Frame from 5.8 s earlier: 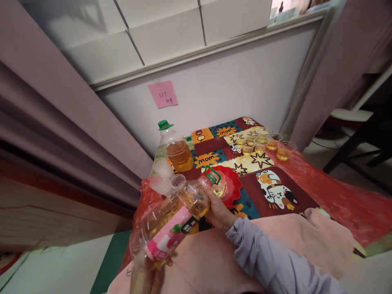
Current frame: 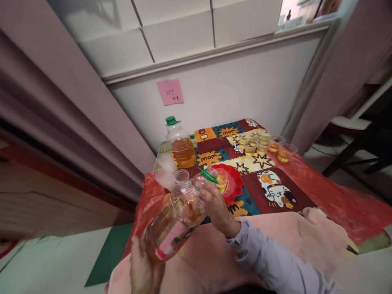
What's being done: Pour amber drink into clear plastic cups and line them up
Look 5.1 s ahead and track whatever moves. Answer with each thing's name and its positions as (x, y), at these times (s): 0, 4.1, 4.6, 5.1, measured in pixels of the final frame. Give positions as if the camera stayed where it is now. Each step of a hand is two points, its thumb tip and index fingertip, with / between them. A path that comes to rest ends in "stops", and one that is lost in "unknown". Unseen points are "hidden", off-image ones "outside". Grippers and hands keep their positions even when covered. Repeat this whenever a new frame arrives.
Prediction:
large clear bottle with pink label: (176, 219) (169, 223) (174, 223) (174, 223)
clear plastic cup: (181, 178) (180, 175) (178, 168) (177, 177)
left hand: (131, 232)/(151, 218) (178, 249)/(139, 213) (183, 249)/(141, 212) (185, 251)/(142, 213)
right hand: (196, 188)/(192, 183) (183, 181)/(186, 184) (185, 172)/(182, 175) (182, 178)/(181, 177)

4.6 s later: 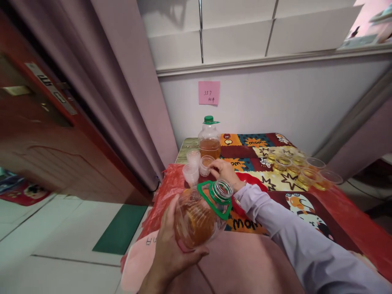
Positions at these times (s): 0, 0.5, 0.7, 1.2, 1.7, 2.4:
large clear bottle with pink label: (201, 216) (202, 216) (201, 217) (200, 208) (203, 204) (203, 202)
clear plastic cup: (206, 165) (204, 173) (208, 161) (248, 186) (249, 186) (251, 188)
left hand: (206, 245)/(174, 197) (208, 248)/(175, 198) (207, 247)/(175, 198) (206, 237)/(176, 190) (209, 229)/(181, 187) (209, 230)/(180, 185)
right hand: (210, 170)/(207, 172) (206, 175)/(206, 174) (211, 165)/(212, 167) (249, 189)/(248, 193) (249, 185)/(255, 169) (291, 194)/(290, 187)

